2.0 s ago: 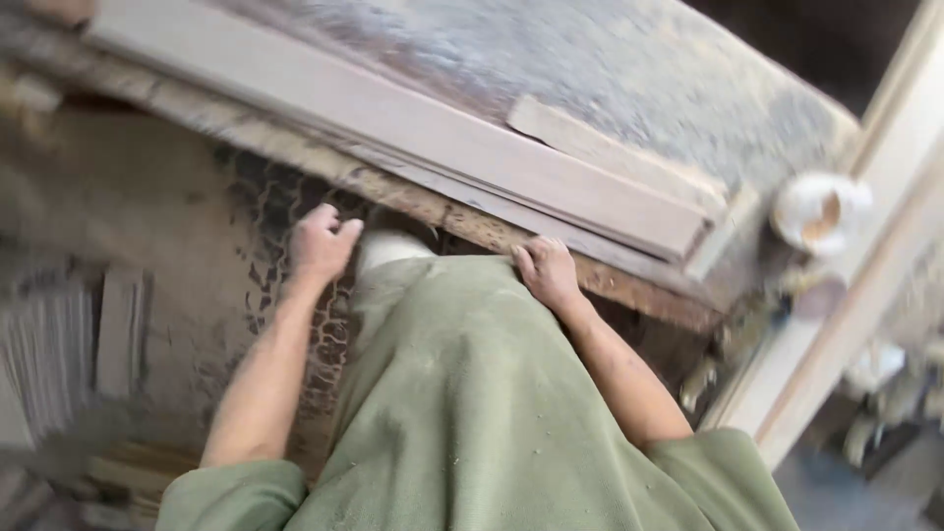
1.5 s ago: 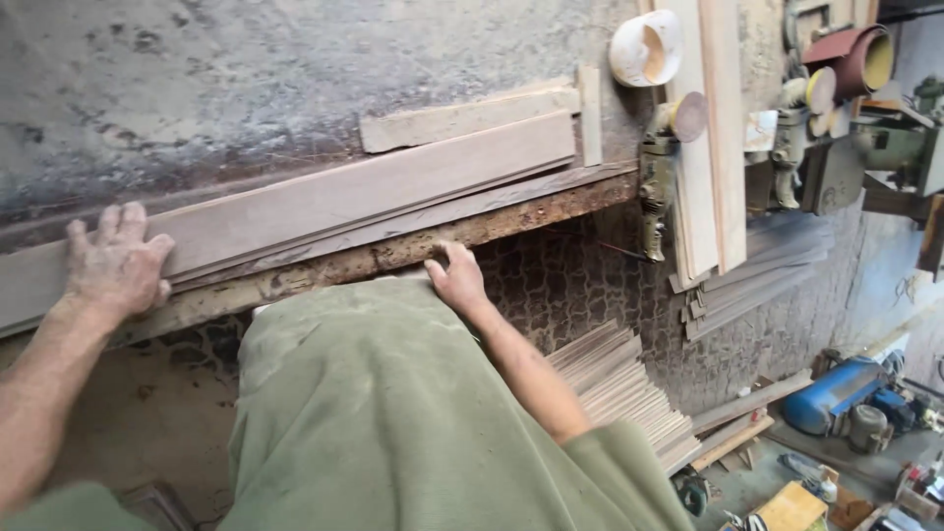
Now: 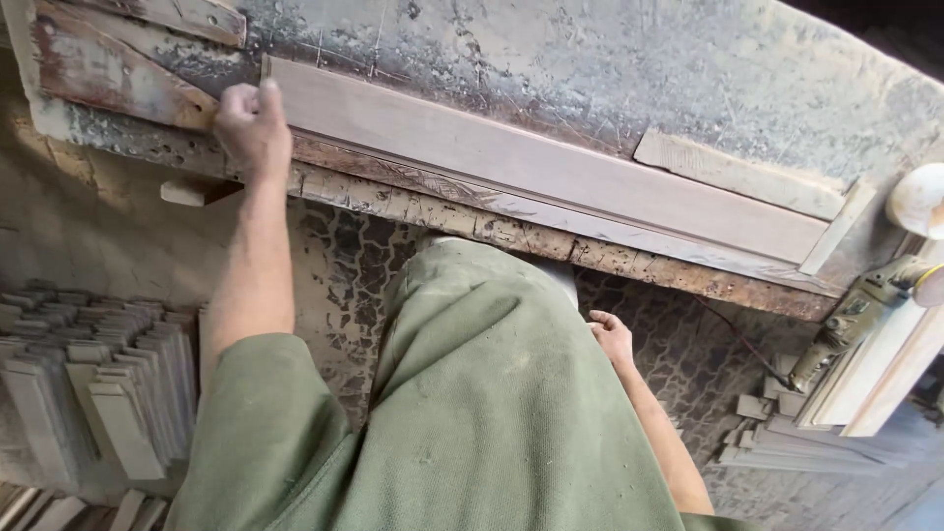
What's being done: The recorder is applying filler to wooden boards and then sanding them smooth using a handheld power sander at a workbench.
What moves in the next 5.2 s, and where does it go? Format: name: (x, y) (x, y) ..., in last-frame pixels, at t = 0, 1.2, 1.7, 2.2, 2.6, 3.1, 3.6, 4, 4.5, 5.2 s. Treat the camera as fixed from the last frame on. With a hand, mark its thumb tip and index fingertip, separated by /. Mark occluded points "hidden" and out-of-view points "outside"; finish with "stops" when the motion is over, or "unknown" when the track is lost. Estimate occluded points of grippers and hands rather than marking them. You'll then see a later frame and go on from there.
olive handheld power sander: (853, 322) (853, 322) (853, 322) (916, 321) (910, 327) (915, 337) (881, 294) (688, 265) (691, 273) (709, 283)
right hand: (592, 327)/(593, 316) (662, 321)/(675, 310) (827, 313)/(888, 322) (835, 298)/(874, 309) (834, 303)/(878, 309) (849, 312)/(891, 305) (815, 325)/(791, 295) (695, 306)/(693, 271) (686, 301)/(679, 273) (704, 315)/(700, 289)

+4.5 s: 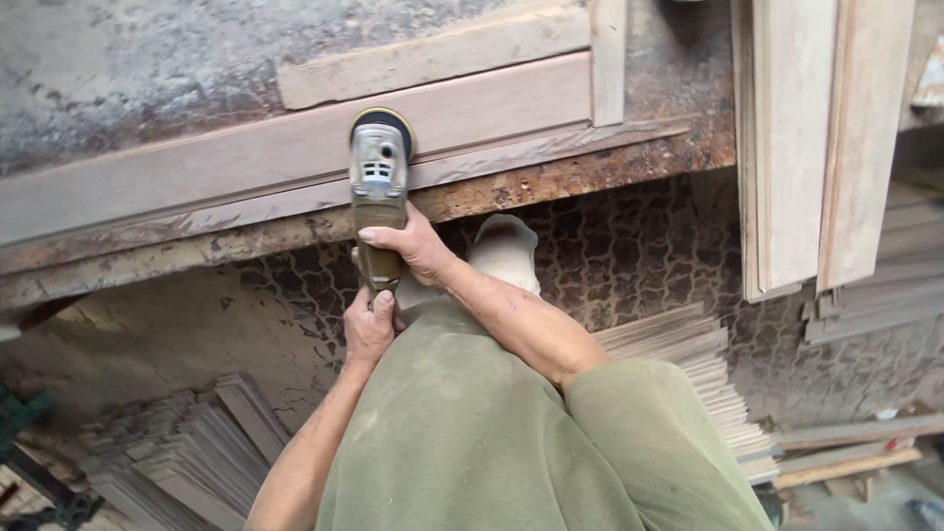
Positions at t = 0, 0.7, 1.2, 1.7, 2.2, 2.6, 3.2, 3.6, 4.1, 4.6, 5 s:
olive handheld power sander: (379, 199) (437, 194) (562, 166) (309, 231) (401, 218) (523, 186) (204, 242) (460, 180) (439, 163) (26, 256) outside
left hand: (390, 287)/(396, 313) (448, 281)/(453, 304) (533, 247)/(511, 260) (348, 307)/(368, 332) (412, 304)/(417, 325) (490, 264)/(478, 279) (260, 320)/(294, 324) (445, 267)/(440, 271) (415, 252)/(414, 260) (93, 323)/(137, 338) outside/(52, 375)
right hand: (360, 239)/(370, 204) (416, 240)/(428, 206) (542, 190)/(539, 171) (288, 281)/(295, 251) (372, 265)/(383, 237) (510, 201)/(503, 190) (197, 293)/(223, 261) (433, 216)/(438, 193) (434, 179)/(433, 162) (18, 293)/(30, 265) outside

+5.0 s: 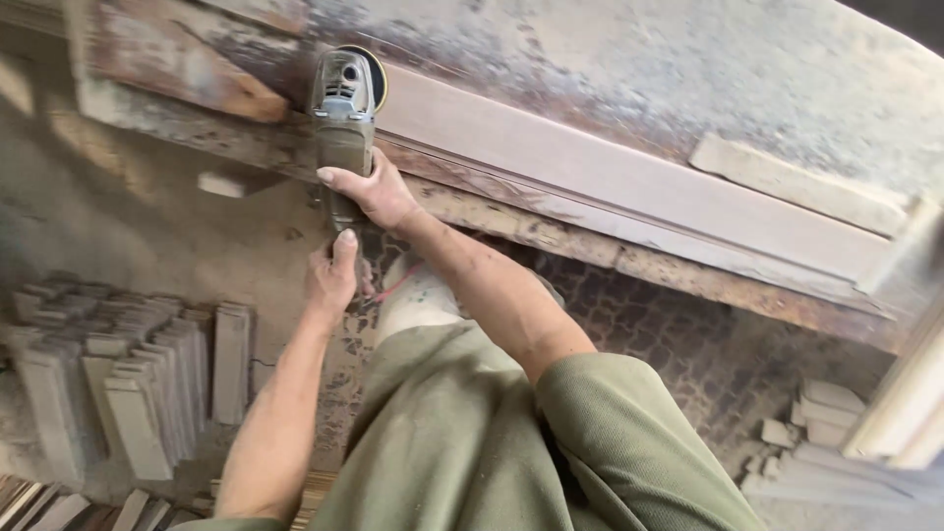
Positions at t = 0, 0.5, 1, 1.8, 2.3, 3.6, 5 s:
olive handheld power sander: (345, 145) (651, 226) (675, 253) (418, 204) (789, 297) (520, 197) (525, 401)
left hand: (353, 229)/(372, 275) (619, 296)/(582, 308) (644, 313)/(603, 311) (424, 288)/(435, 332) (772, 359)/(718, 356) (508, 279)/(506, 318) (560, 459)/(538, 440)
right hand: (321, 180)/(334, 161) (631, 247)/(623, 236) (656, 259)/(646, 248) (403, 247)/(412, 223) (768, 300)/(745, 289) (523, 239)/(523, 219) (544, 495)/(545, 435)

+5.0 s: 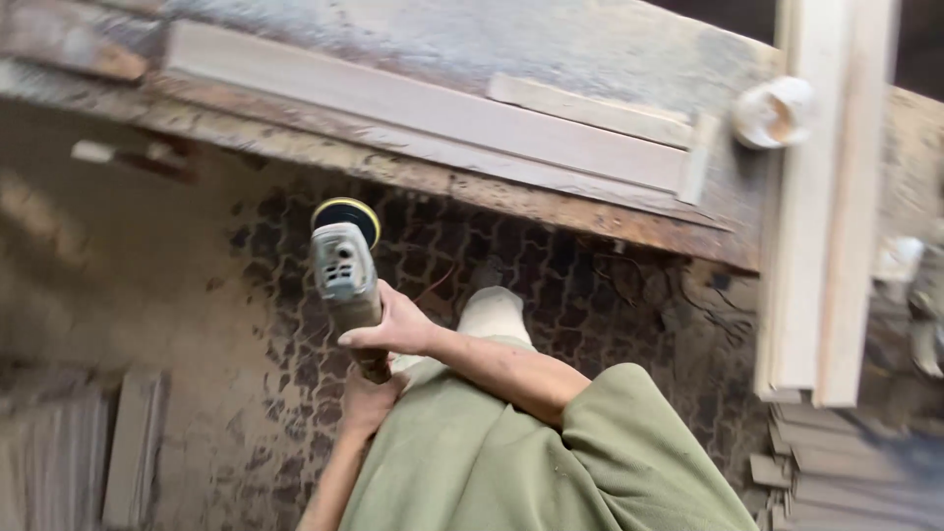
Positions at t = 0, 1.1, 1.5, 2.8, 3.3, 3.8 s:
pale sanded wooden board: (435, 114) (435, 114) (435, 114) (250, 94) hidden hidden
olive handheld power sander: (351, 295) (765, 226) (771, 220) hidden (757, 231) (757, 231)
left hand: (408, 376)/(389, 364) (455, 271)/(431, 261) (474, 148)/(460, 136) (273, 108)/(271, 70) unknown
right hand: (337, 343)/(353, 299) (734, 230)/(784, 231) (744, 225)/(800, 221) (382, 61)/(394, 69) (518, 246)/(531, 256) (525, 287)/(532, 295)

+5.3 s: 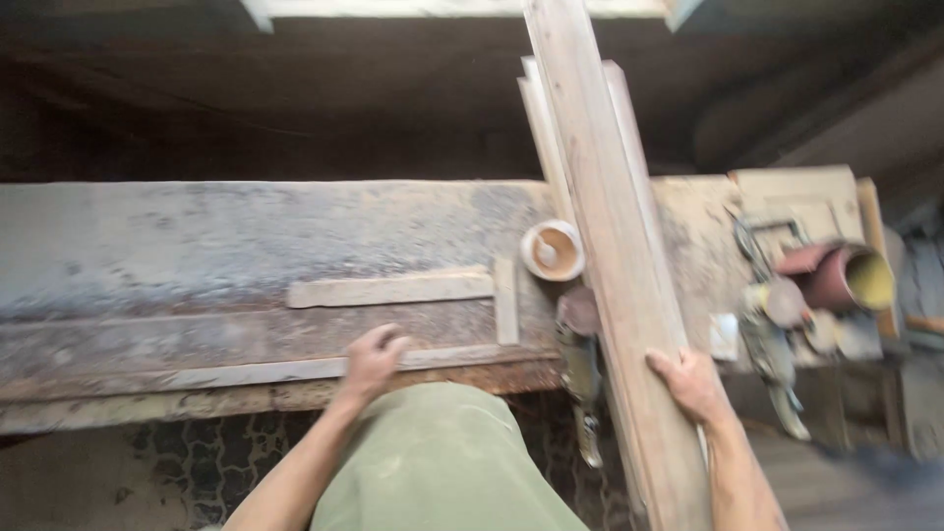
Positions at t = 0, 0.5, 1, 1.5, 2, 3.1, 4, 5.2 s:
pinkish wooden board with knot: (622, 273) (349, 287) (248, 185) (225, 344) (233, 339) (293, 329) (301, 335) (301, 335)
small white glue bottle: (547, 254) (547, 254) (547, 254) (547, 254) (547, 254) (547, 254) (546, 244) (530, 383)
left hand: (407, 338)/(401, 326) (277, 207)/(271, 188) (163, 259)/(167, 200) (231, 368)/(244, 339) (265, 364)/(256, 345) (379, 337)/(362, 334) (475, 331)/(469, 343) (544, 379)/(531, 387)
right hand: (643, 357)/(658, 381) (349, 340)/(368, 325) (395, 421)/(409, 405) (412, 444)/(425, 429) (401, 431)/(414, 415) (511, 300)/(513, 294) (533, 246)/(541, 244) (553, 362)/(561, 355)

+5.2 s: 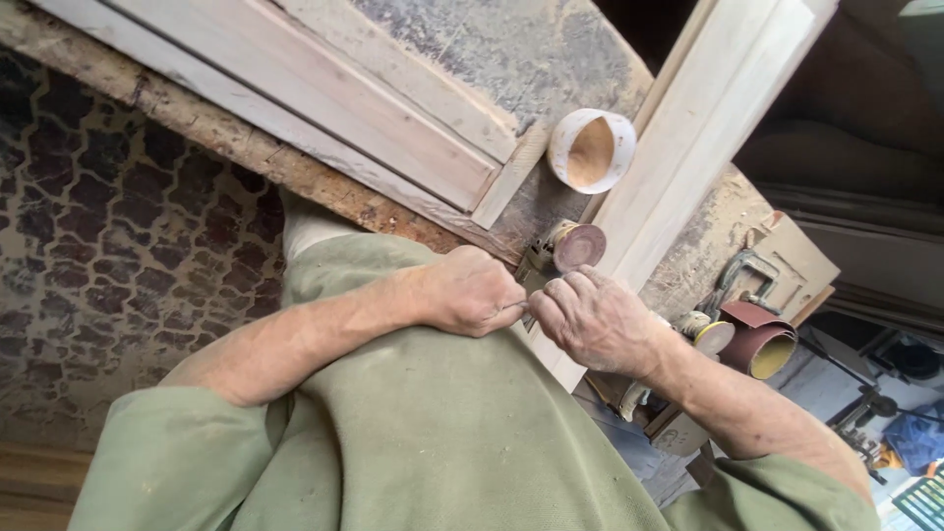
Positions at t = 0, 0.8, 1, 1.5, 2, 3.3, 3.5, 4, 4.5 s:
small white glue bottle: (494, 305) (379, 242) (344, 223) (300, 193) (264, 161) (362, 138) (364, 137) (361, 142) (371, 146)
left hand: (516, 316)/(492, 309) (393, 263)/(395, 226) (367, 235)/(357, 214) (323, 207)/(310, 177) (284, 174)/(271, 148) (366, 141)/(355, 143) (369, 141)/(359, 146) (366, 141)/(357, 146) (377, 152)/(366, 152)
right hand: (540, 307)/(552, 304) (579, 149)/(580, 149) (585, 143)/(589, 149) (570, 141)/(566, 149) (345, 146)/(401, 107) (402, 213)/(438, 188) (420, 204)/(432, 200) (430, 201)/(437, 201) (433, 211)/(439, 214)

